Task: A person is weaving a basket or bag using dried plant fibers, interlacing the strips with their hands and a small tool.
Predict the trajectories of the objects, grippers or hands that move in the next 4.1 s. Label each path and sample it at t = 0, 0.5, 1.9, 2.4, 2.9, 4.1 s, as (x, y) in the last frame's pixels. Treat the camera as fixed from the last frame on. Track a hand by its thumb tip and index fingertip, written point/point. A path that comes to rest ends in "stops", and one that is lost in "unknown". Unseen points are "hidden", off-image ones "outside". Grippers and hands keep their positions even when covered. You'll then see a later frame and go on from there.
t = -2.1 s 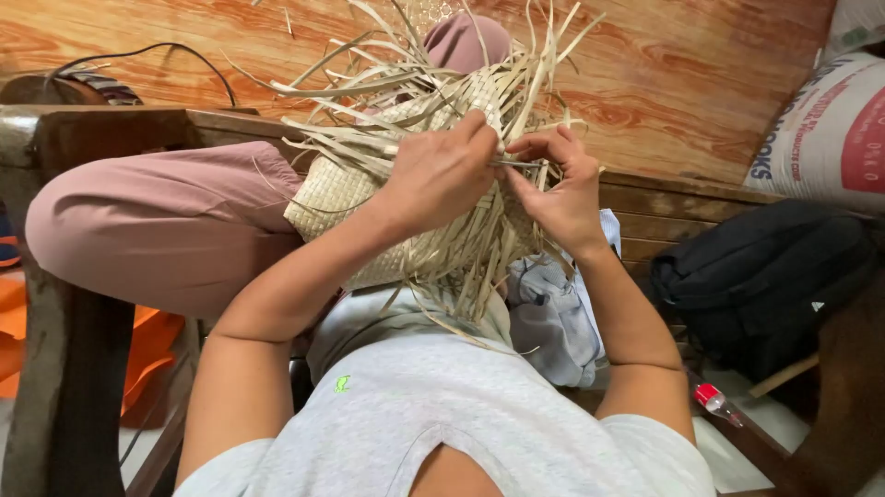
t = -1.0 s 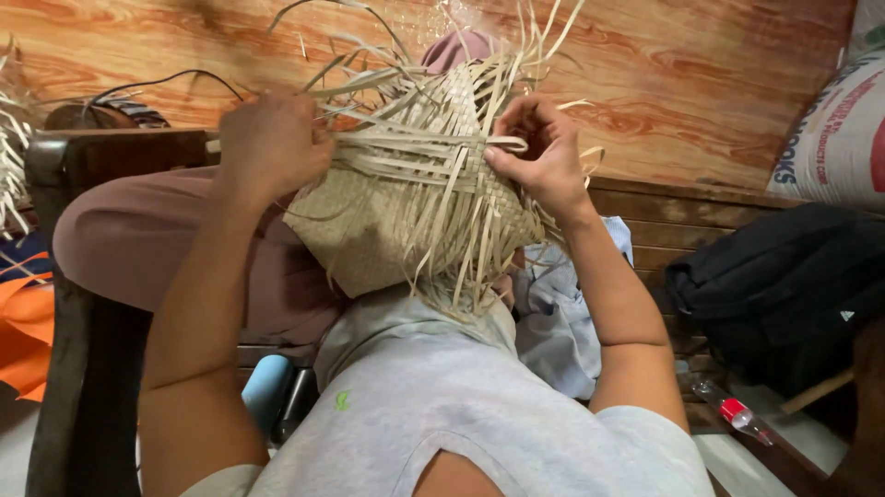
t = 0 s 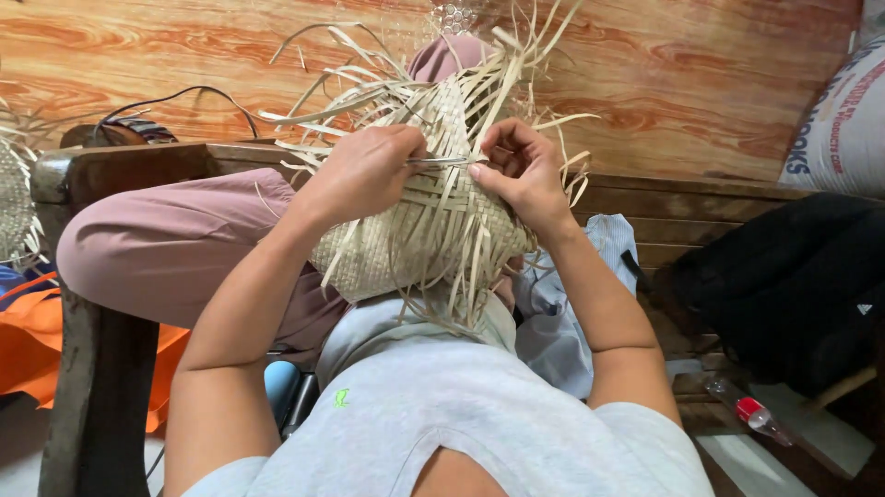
partly woven straw basket: (422, 197) (418, 198) (416, 201) (413, 198) (410, 199) (389, 188)
small metal weaving tool: (440, 162) (421, 147) (458, 140) (466, 133) (466, 139) hidden
left hand: (411, 168)/(410, 162) (389, 153)/(388, 145) (467, 157)/(458, 153) (471, 159)/(461, 157) (464, 150)/(451, 147) (390, 135)/(389, 131)
right hand: (471, 171)/(487, 147) (475, 171)/(485, 156) (478, 172)/(483, 155) (484, 162)/(484, 157) (484, 165)/(486, 158) (502, 94)/(505, 107)

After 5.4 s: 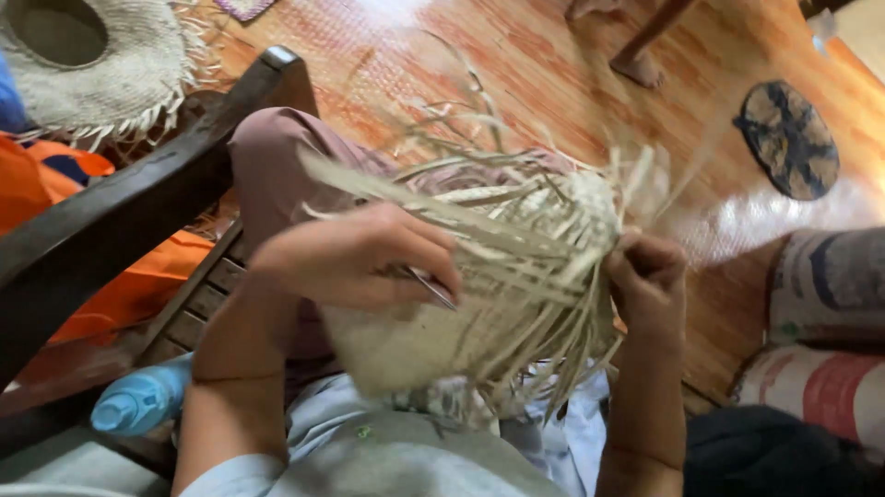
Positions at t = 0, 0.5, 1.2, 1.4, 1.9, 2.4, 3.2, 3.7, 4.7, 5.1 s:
partly woven straw basket: (477, 283) (560, 275) (560, 275) (560, 275) (521, 279) (500, 283) (501, 281) (505, 277) (503, 289) (506, 290)
small metal weaving tool: (429, 284) (521, 281) (627, 276) (609, 258) (563, 258) (531, 257) (529, 263) (534, 266) (552, 272) (555, 287)
left hand: (440, 299)/(463, 303) (547, 229)/(570, 230) (597, 239)/(600, 236) (594, 241)/(596, 233) (528, 239)/(534, 238) (497, 250)/(511, 249) (502, 244)/(507, 249) (503, 248)/(516, 253) (546, 265)/(547, 267) (552, 273)/(550, 274)
right hand: (598, 258)/(612, 267) (661, 254)/(711, 227) (611, 269)/(620, 239) (624, 275)/(619, 254) (578, 262)/(578, 270) (563, 270)/(573, 274) (557, 278)/(565, 278) (557, 282)/(573, 284) (559, 295)/(571, 296) (555, 295)/(566, 298)

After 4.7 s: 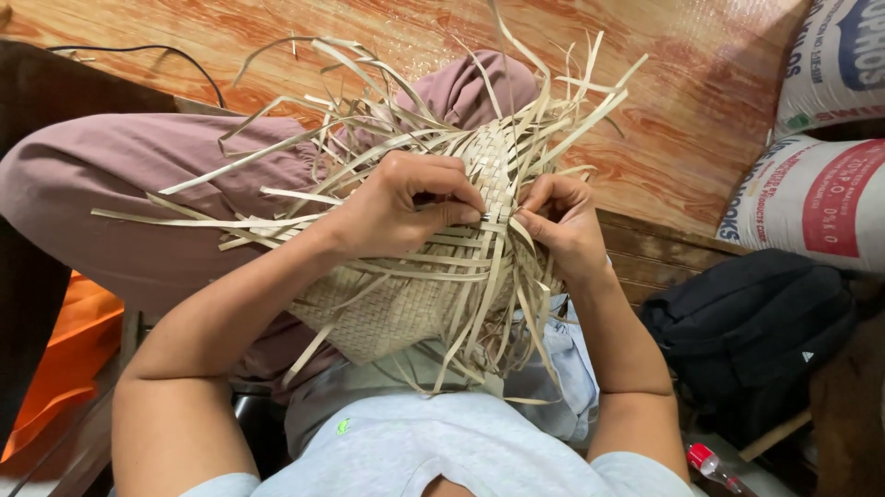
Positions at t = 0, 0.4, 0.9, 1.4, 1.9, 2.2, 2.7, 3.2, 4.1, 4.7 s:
small metal weaving tool: (487, 221) (502, 225) hidden hidden hidden hidden hidden hidden (472, 199) (486, 202)
left hand: (478, 211)/(480, 215) (487, 222)/(485, 225) (479, 192)/(486, 189) (484, 197)/(482, 202) (476, 204)/(486, 207) (471, 197)/(483, 214) (469, 195)/(477, 217) (460, 193)/(474, 199) (453, 209)/(453, 210) (470, 223)/(461, 219)
right hand: (515, 220)/(530, 216) (508, 224)/(524, 222) (790, 182)/(777, 195) (514, 208)/(517, 198) (528, 209)/(533, 210) (525, 210)/(531, 211) (521, 217)/(529, 218) (518, 195)/(519, 198) (510, 189)/(508, 191) (502, 199)/(504, 200)

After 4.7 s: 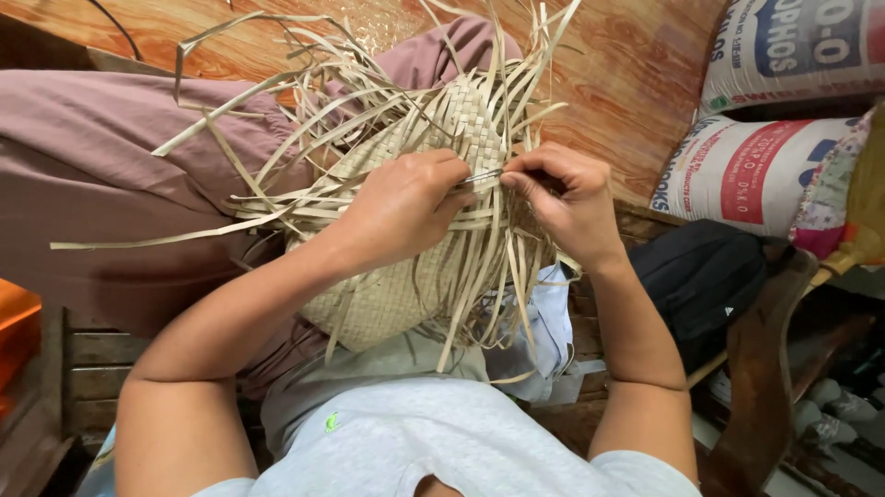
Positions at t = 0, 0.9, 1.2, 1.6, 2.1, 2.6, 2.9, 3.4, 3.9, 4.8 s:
partly woven straw basket: (422, 221) (427, 218) (429, 218) (432, 219) (429, 218) (429, 220) (430, 220) (432, 221) (435, 218) (440, 219)
small metal weaving tool: (480, 177) (478, 170) (477, 168) (487, 172) (482, 178) (491, 182) (499, 187) (494, 188) (501, 170) (524, 175)
left hand: (462, 199)/(452, 195) (423, 160)/(445, 155) (441, 167)/(454, 168) (456, 175)/(463, 179) (456, 178)/(462, 188) (470, 177)/(480, 188) (487, 183)/(492, 182) (467, 185)/(464, 179) (518, 190)/(512, 156) (516, 172)/(498, 179)
right hand: (500, 174)/(502, 175) (504, 166)/(509, 157) (507, 173)/(509, 175) (509, 178)/(508, 183) (508, 181)/(514, 193) (514, 189)/(517, 199) (515, 191)/(514, 195) (511, 199)/(508, 195) (538, 148)/(563, 168) (539, 182)/(538, 188)

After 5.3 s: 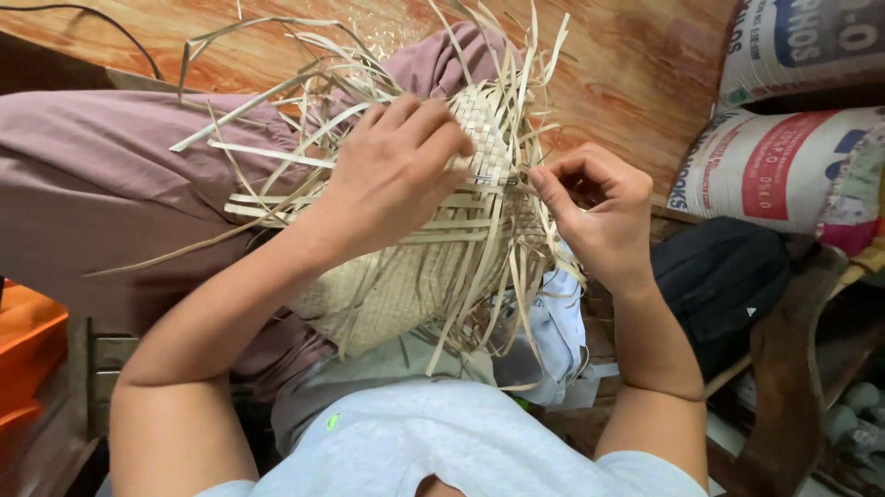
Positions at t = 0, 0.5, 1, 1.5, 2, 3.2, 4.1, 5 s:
left hand: (460, 171)/(458, 149) (448, 174)/(467, 183) (437, 175)/(478, 183) (434, 173)/(484, 185) (439, 172)/(484, 183) (443, 176)/(488, 185) (445, 180)/(494, 191) (453, 178)/(455, 191)
right hand: (531, 170)/(540, 183) (518, 191)/(521, 200) (519, 192)/(522, 198) (519, 198)/(521, 201) (524, 191)/(525, 196) (524, 194)/(531, 196) (523, 196)/(528, 205) (508, 195)/(510, 205)

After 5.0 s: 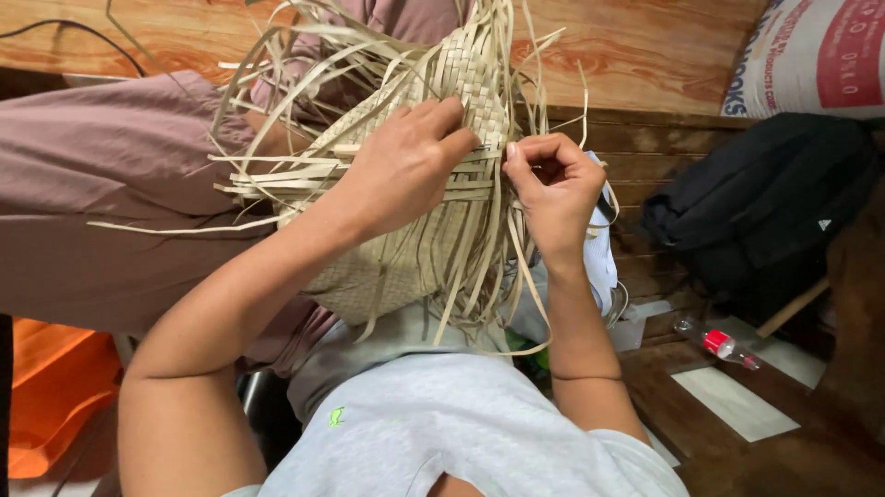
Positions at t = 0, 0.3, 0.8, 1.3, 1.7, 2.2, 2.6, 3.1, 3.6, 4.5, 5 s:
small metal weaving tool: hidden hidden hidden hidden (485, 142) (482, 141) (499, 111) (522, 69) (519, 64) (518, 75) (524, 71)
left hand: (450, 140)/(455, 154) (449, 140)/(449, 151) (439, 137)/(457, 146) (436, 138)/(453, 149) (438, 143)/(449, 148) (432, 138)/(449, 147) (433, 133)/(444, 134) (484, 76)/(490, 76) (476, 101)/(485, 92) (468, 93)/(482, 92) (486, 107)/(487, 99)
right hand: (512, 148)/(516, 159) (508, 145)/(511, 155) (512, 140)/(516, 139) (511, 152)/(513, 144) (514, 154)/(511, 144) (515, 148)/(509, 143) (514, 138)/(508, 128) (522, 130)/(522, 118) (513, 132)/(511, 121) (502, 146)/(508, 137) (502, 137)/(511, 129)

